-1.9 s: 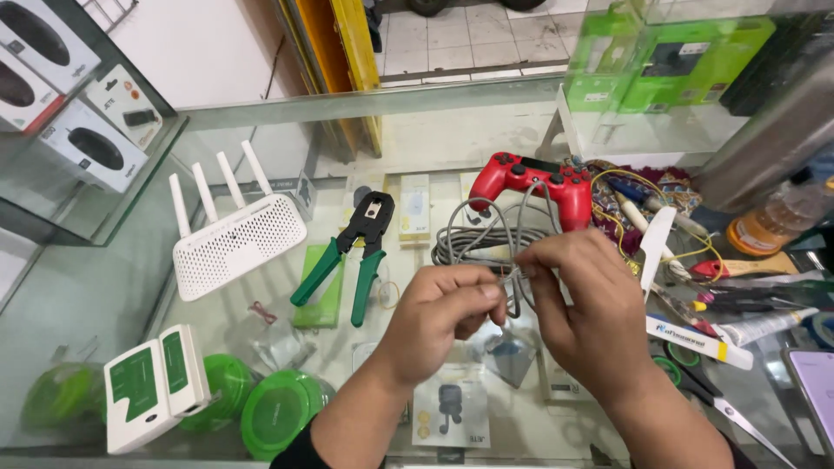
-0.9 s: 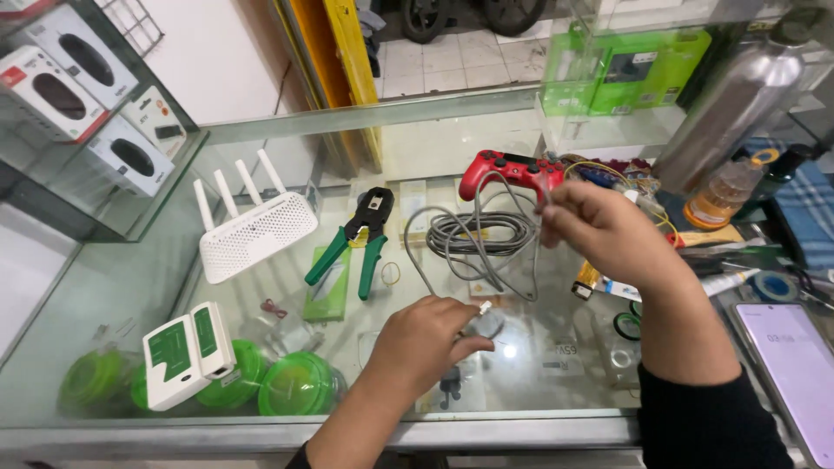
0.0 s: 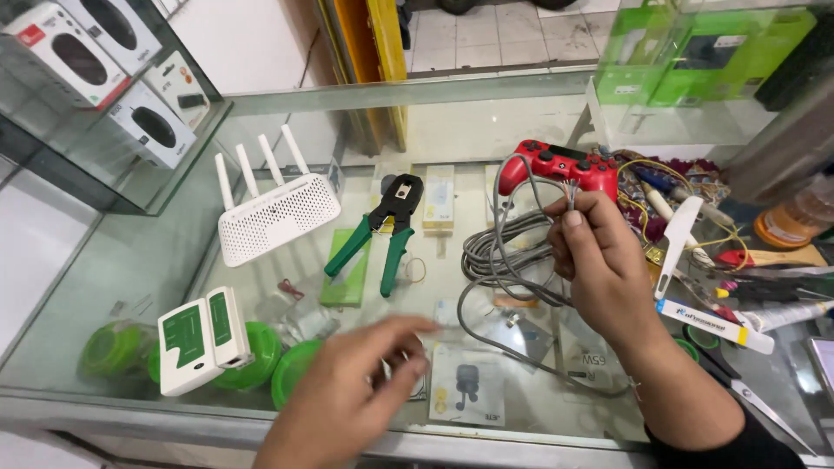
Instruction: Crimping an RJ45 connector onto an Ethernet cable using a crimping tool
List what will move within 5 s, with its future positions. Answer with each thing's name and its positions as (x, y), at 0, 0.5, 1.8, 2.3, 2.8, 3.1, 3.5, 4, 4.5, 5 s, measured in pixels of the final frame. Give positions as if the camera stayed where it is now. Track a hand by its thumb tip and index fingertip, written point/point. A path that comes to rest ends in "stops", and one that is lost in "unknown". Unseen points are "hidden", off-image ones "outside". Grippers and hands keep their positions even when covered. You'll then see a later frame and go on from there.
gray Ethernet cable: (508, 254) (523, 258) (511, 230) (505, 230) (506, 239) (513, 244) (544, 253) (508, 221) (509, 221) (515, 232)
left hand: (433, 366)/(448, 328) (623, 383)/(616, 386) (550, 276)/(554, 289) (543, 276)/(553, 279) (552, 274)/(560, 296) (543, 276)/(558, 285) (553, 228)/(549, 210) (561, 246)/(553, 238) (536, 236)/(532, 235) (502, 301)/(539, 274)
right hand: (574, 218)/(554, 221) (597, 216)/(597, 224) (577, 223)/(590, 251) (560, 248)/(556, 246) (577, 236)/(579, 237) (622, 228)/(597, 201) (578, 223)/(573, 217) (560, 230)/(557, 224) (557, 225)/(549, 223) (528, 299)/(529, 307)

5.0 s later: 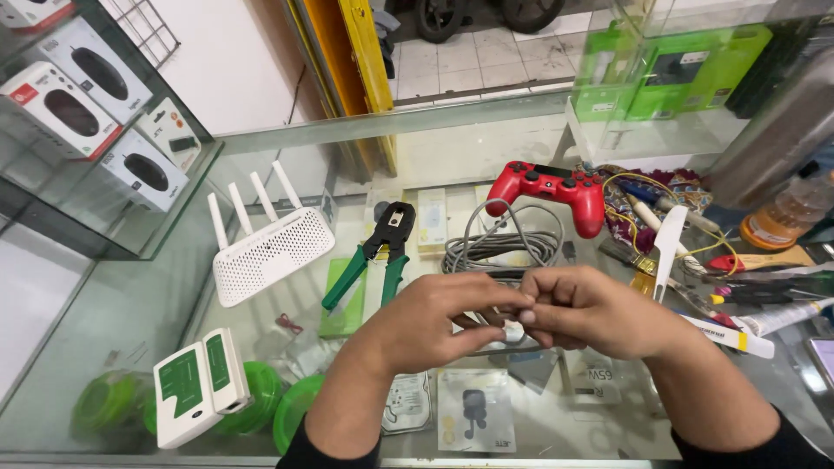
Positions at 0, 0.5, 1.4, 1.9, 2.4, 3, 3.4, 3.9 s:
clear RJ45 connector: hidden (508, 332) (495, 309) (502, 301) (498, 281) (495, 288) (496, 273) (503, 258)
left hand: (495, 320)/(529, 291) (505, 339)/(519, 319) (486, 286)/(477, 316) (494, 293)/(509, 286) (488, 272)/(496, 270) (478, 276)/(493, 277) (419, 246)/(414, 220) (396, 308)/(348, 268)
right hand: (521, 315)/(523, 323) (517, 333)/(522, 348) (511, 310)/(513, 315) (517, 299)/(518, 313) (510, 293)/(507, 290) (508, 290)/(501, 284) (515, 278)/(507, 275) (526, 270)/(516, 266)

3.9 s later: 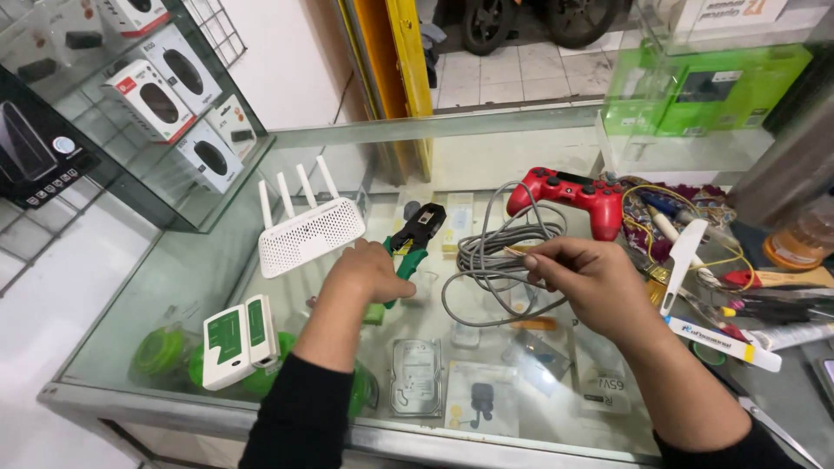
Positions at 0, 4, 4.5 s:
gray Ethernet cable: (502, 254) (509, 236) (470, 227)
green-handled crimping tool: (408, 242) (506, 248) (492, 227)
left hand: (414, 292)/(376, 255) (471, 279)/(461, 236) (477, 278)/(490, 264)
right hand: (533, 263)/(525, 259) (610, 370)/(610, 373) (526, 261)/(517, 244)

